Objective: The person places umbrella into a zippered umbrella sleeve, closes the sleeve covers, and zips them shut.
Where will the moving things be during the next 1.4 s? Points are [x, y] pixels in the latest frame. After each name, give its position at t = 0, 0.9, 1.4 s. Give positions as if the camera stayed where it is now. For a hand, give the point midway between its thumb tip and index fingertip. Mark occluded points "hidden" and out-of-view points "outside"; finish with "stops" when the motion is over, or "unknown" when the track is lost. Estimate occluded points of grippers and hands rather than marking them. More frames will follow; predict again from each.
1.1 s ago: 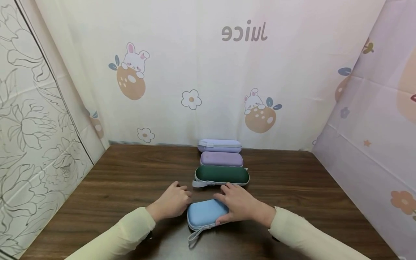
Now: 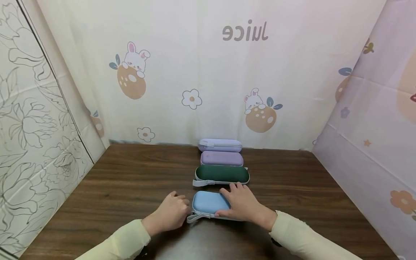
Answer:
light blue zippered umbrella case: [218, 205] [222, 205] [223, 196]
left hand: [190, 214] [206, 203] [208, 196]
right hand: [225, 205] [246, 209] [248, 199]

